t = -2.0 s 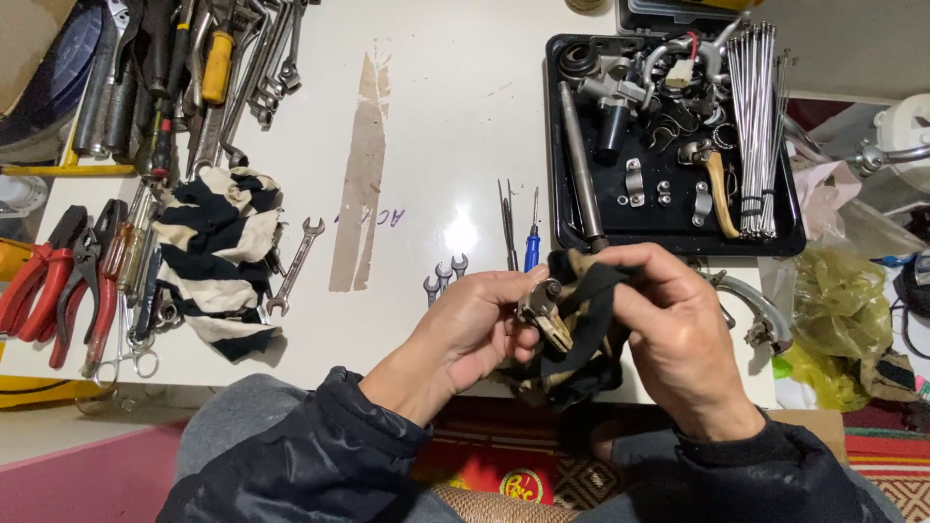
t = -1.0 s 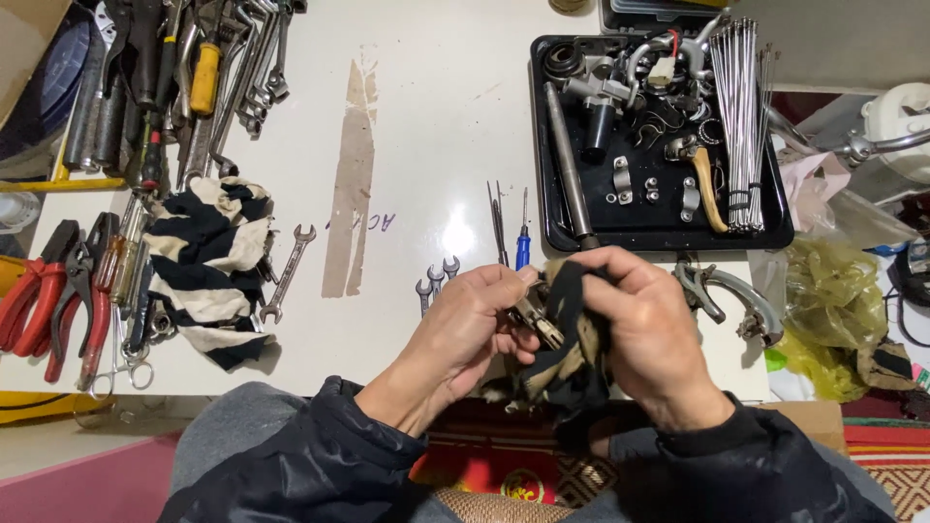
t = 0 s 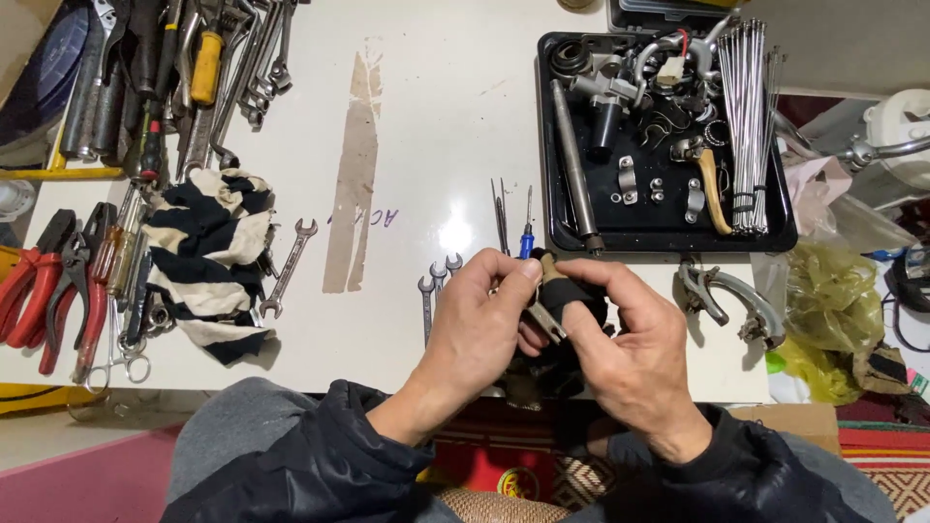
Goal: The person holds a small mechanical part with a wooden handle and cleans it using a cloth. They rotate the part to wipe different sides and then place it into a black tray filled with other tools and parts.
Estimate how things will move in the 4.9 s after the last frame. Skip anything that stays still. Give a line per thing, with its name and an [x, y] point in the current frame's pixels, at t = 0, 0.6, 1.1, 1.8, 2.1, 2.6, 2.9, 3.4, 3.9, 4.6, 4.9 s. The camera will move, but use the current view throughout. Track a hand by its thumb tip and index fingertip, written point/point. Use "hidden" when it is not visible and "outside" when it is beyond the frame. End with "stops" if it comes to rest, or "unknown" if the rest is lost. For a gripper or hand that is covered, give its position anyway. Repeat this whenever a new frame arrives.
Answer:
metal brake lever with wooden handle: [542, 315] [545, 330] [523, 294] [524, 297] [453, 256] [231, 226] [228, 229] [255, 237] [362, 260] [438, 279] [438, 285]
black and tan cloth: [559, 327] [573, 328] [604, 312] [567, 324] stops
black and white striped cloth: [209, 261] [209, 261] [209, 261] [209, 261] [209, 261] [209, 261] [180, 253] [185, 281] [236, 323] [292, 311] [297, 312]
left hand: [537, 264]/[533, 289] [549, 283]/[542, 301] [514, 244]/[515, 263] [514, 251]/[519, 260] [430, 210]/[443, 226] [155, 192]/[198, 186] [156, 196]/[201, 188] [194, 200]/[238, 208] [336, 211]/[349, 227] [420, 237]/[427, 256] [429, 239]/[431, 255]
right hand: [575, 303]/[563, 269] [578, 320]/[573, 300] [667, 267]/[667, 255] [652, 277]/[648, 246] [568, 287]/[567, 263] [292, 305]/[290, 283] [254, 276]/[244, 266] [320, 206]/[302, 200] [402, 255]/[388, 256] [443, 260]/[441, 250] [456, 246]/[458, 255]

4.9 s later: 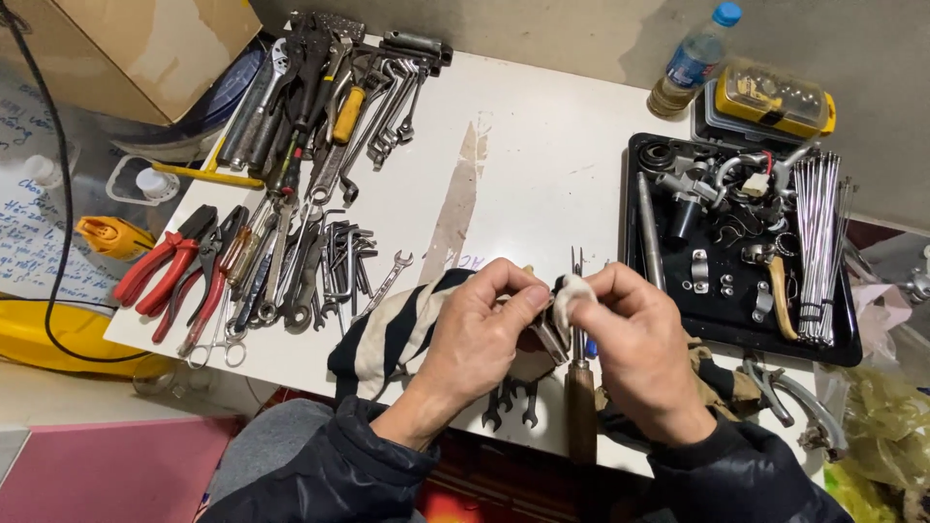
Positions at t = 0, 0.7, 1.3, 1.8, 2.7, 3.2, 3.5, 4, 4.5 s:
left hand: [546, 290]/[545, 304] [553, 289]/[555, 295] [547, 282]/[547, 294] [544, 280]/[545, 291] [563, 294]/[564, 299] [551, 278]/[552, 290] stops
right hand: [565, 300]/[566, 309] [562, 301]/[561, 296] [565, 296]/[561, 290] [554, 298]/[557, 281] [581, 300]/[590, 297] [562, 300]/[568, 283] [560, 301]/[565, 281] [557, 323]/[563, 295] [566, 321]/[568, 293]

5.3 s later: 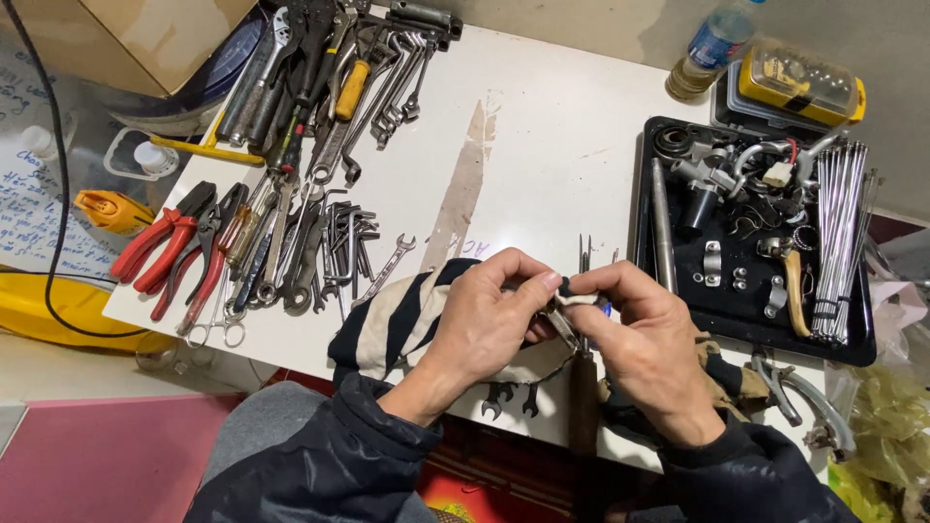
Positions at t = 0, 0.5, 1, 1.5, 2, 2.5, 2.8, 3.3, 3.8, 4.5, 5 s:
left hand: [557, 277]/[558, 282] [573, 289]/[576, 287] [553, 269]/[555, 275] [562, 278]/[561, 285] [557, 276]/[558, 281] [556, 278]/[560, 281] [559, 278]/[561, 279] [556, 280]/[558, 278] stops
right hand: [567, 314]/[570, 286] [586, 307]/[591, 293] [597, 282]/[602, 266] [566, 302]/[573, 284] [567, 293]/[569, 276] [580, 294]/[587, 285] [566, 298]/[575, 283] [564, 299]/[573, 283] [568, 310]/[579, 292] [565, 310]/[560, 300] [573, 307]/[565, 300]

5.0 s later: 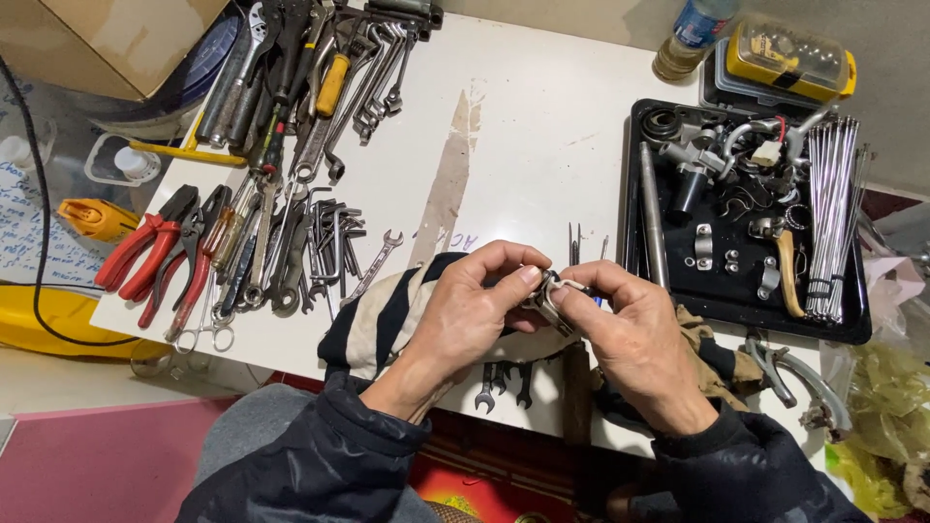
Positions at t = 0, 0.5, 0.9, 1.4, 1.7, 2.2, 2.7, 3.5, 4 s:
metal brake lever with wooden handle: [545, 301] [545, 296] [548, 304] [541, 276] [542, 278] [541, 271] [547, 291] [537, 276] [535, 250]
left hand: [537, 270]/[545, 260] [540, 273]/[545, 268] [547, 280]/[554, 273] [555, 297]/[542, 247] [559, 305]/[552, 261] [555, 299]/[552, 265] [555, 312]/[550, 281] [551, 295]/[547, 271] [549, 267]/[515, 259]
right hand: [559, 297]/[550, 290] [565, 293]/[563, 287] [563, 299]/[563, 287] [589, 278]/[591, 268] [566, 281]/[576, 272] [576, 283]/[577, 265] [563, 286]/[562, 280] [593, 252]/[576, 277] [579, 290]/[580, 265]

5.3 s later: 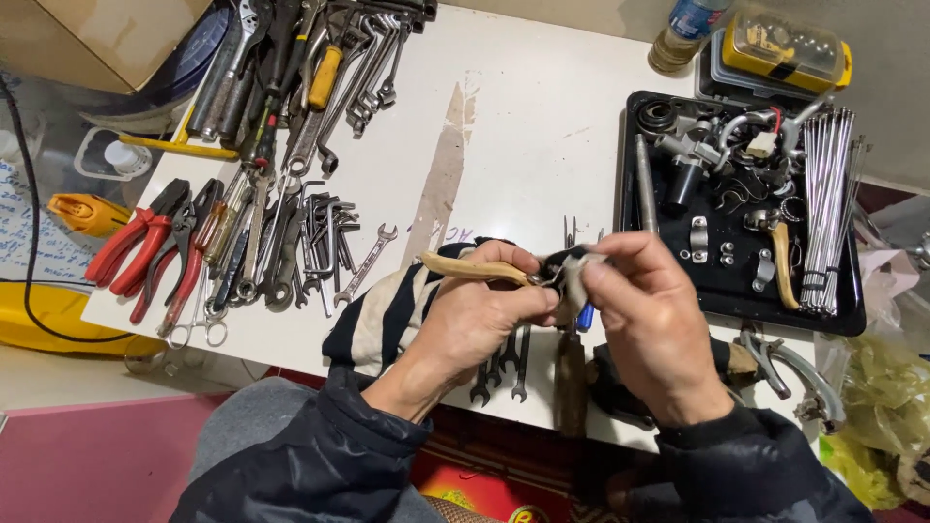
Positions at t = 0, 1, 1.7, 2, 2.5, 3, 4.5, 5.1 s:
metal brake lever with wooden handle: [498, 272] [511, 286] [506, 281] [500, 273] [498, 272] [505, 284] [531, 317] [528, 313]
left hand: [561, 299]/[541, 271] [572, 308]/[565, 287] [560, 285]/[566, 287] [555, 282]/[566, 278] [554, 286]/[564, 282] [558, 293]/[561, 282] [563, 313]/[560, 298] [562, 303]/[563, 275]
right hand: [588, 264]/[593, 247] [613, 251]/[614, 238] [618, 251]/[615, 236] [574, 293]/[575, 278] [609, 269]/[600, 250] [577, 302]/[574, 266] [583, 310]/[588, 312] [570, 298]/[572, 269]

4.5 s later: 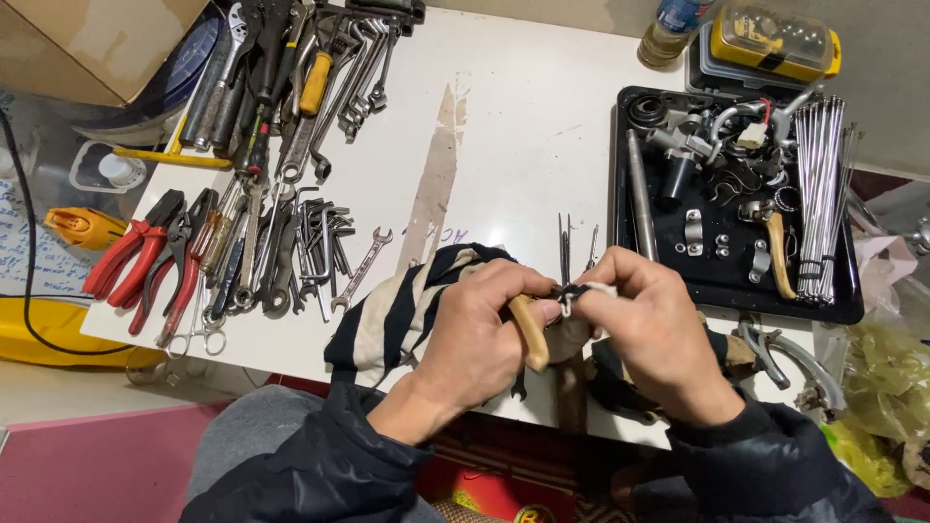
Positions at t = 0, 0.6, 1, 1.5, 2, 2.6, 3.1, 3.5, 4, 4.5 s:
metal brake lever with wooden handle: [527, 315] [524, 312] [531, 310] [532, 317] [533, 313] [506, 266] [507, 273] [506, 272] [495, 259] [489, 242]
left hand: [559, 310]/[556, 295] [558, 301]/[558, 272] [563, 306]/[548, 248] [562, 305]/[544, 240] [562, 306]/[546, 255] [533, 273]/[536, 255] [542, 275]/[537, 247] [542, 276]/[539, 251] [530, 260]/[526, 235] [528, 249]/[528, 239]
right hand: [579, 307]/[584, 308] [566, 295]/[567, 266] [580, 268]/[580, 252] [587, 270]/[585, 249] [564, 291]/[565, 267] [617, 244]/[612, 233] [564, 276]/[564, 266] [560, 289]/[568, 287] [592, 265]/[603, 245] [595, 256]/[596, 239]

